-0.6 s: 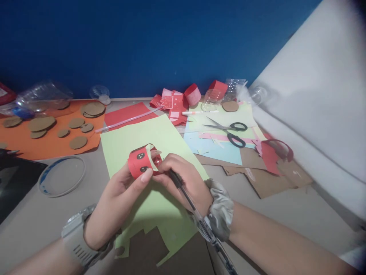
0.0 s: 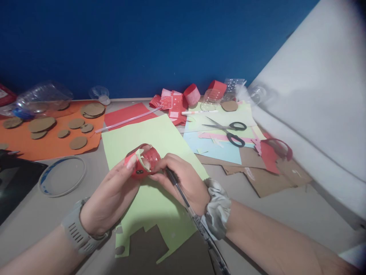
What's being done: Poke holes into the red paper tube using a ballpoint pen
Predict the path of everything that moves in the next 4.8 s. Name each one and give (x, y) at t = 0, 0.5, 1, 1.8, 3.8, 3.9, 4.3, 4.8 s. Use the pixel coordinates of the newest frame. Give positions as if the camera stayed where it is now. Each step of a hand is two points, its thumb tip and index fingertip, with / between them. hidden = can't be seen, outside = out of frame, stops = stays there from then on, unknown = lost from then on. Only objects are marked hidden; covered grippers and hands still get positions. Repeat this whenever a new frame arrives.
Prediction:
red paper tube with drawn eyes: (143, 162) (143, 164) (142, 166) (147, 162) (155, 163) (154, 161) (151, 158) (152, 158)
clear and black ballpoint pen: (193, 215) (193, 216) (191, 216) (190, 217) hidden hidden (188, 191) (194, 183)
left hand: (138, 152)/(154, 155) (136, 152)/(150, 161) (131, 153)/(146, 151) (143, 155)/(147, 151) (157, 169)/(166, 172) (156, 169)/(163, 173) (152, 167)/(154, 179) (153, 171)/(157, 181)

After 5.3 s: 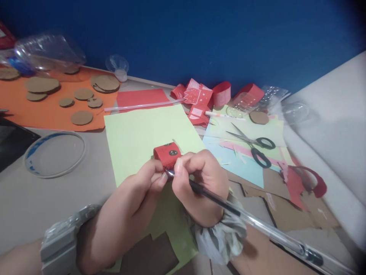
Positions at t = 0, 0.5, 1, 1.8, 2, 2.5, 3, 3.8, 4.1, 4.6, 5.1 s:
left hand: (167, 173)/(167, 188) (166, 173)/(165, 190) (166, 172)/(164, 190) (167, 173)/(169, 186) (169, 172)/(168, 187) (166, 173)/(164, 189) (166, 175)/(162, 192) (165, 175)/(161, 193) stops

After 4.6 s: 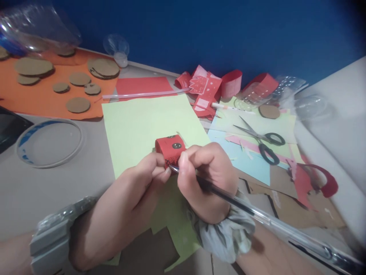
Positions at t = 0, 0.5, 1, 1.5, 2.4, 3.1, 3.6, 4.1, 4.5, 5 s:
clear and black ballpoint pen: (250, 212) (252, 213) (252, 212) (251, 211) (257, 217) (256, 213) (253, 209) (253, 207) (253, 207) (261, 213)
left hand: (167, 170)/(159, 188) (166, 168)/(160, 187) (167, 169)/(164, 186) (167, 170)/(164, 186) (171, 170)/(169, 184) (166, 171)/(159, 187) (167, 171)/(158, 187) (168, 171)/(165, 185) (168, 171)/(159, 187) (167, 168)/(163, 184)

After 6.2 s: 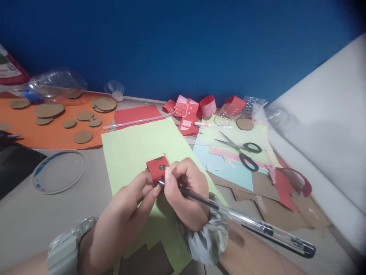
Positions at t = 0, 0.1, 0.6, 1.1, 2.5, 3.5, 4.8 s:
clear and black ballpoint pen: (226, 212) (228, 212) (227, 209) (224, 205) stops
left hand: (159, 185)/(157, 195) (159, 184)/(159, 192) (160, 183)/(161, 190) (160, 183)/(162, 185) (160, 182)/(162, 186) (159, 184)/(157, 193) (161, 182)/(159, 187)

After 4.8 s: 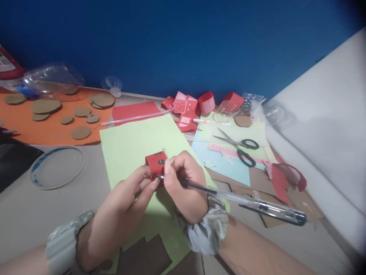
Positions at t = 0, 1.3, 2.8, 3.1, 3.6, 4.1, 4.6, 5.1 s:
left hand: (160, 177)/(158, 182) (162, 180)/(160, 177) (161, 178)/(160, 176) (162, 177)/(161, 176) (162, 178)/(161, 176) (158, 173)/(157, 177) (159, 174)/(163, 171) (158, 175)/(163, 171)

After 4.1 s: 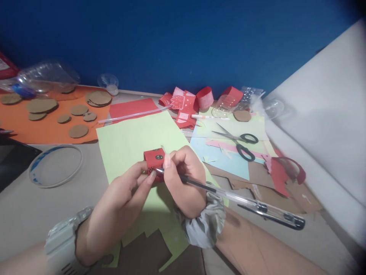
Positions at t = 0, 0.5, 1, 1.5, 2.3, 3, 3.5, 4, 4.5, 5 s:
clear and black ballpoint pen: (222, 194) (218, 190) (218, 187) (220, 186) (220, 185) (227, 192) (227, 195) (224, 191) (222, 190) (224, 187)
left hand: (156, 169)/(156, 174) (157, 170)/(161, 167) (156, 171)/(161, 167) (156, 171)/(161, 167) (157, 171)/(162, 167) (163, 175)/(160, 168) (164, 176)/(162, 168) stops
right hand: (162, 159)/(173, 173) (161, 157)/(171, 171) (162, 156)/(172, 171) (164, 155)/(173, 171) (164, 155)/(174, 171) (173, 155)/(179, 171) (164, 160)/(173, 175) stops

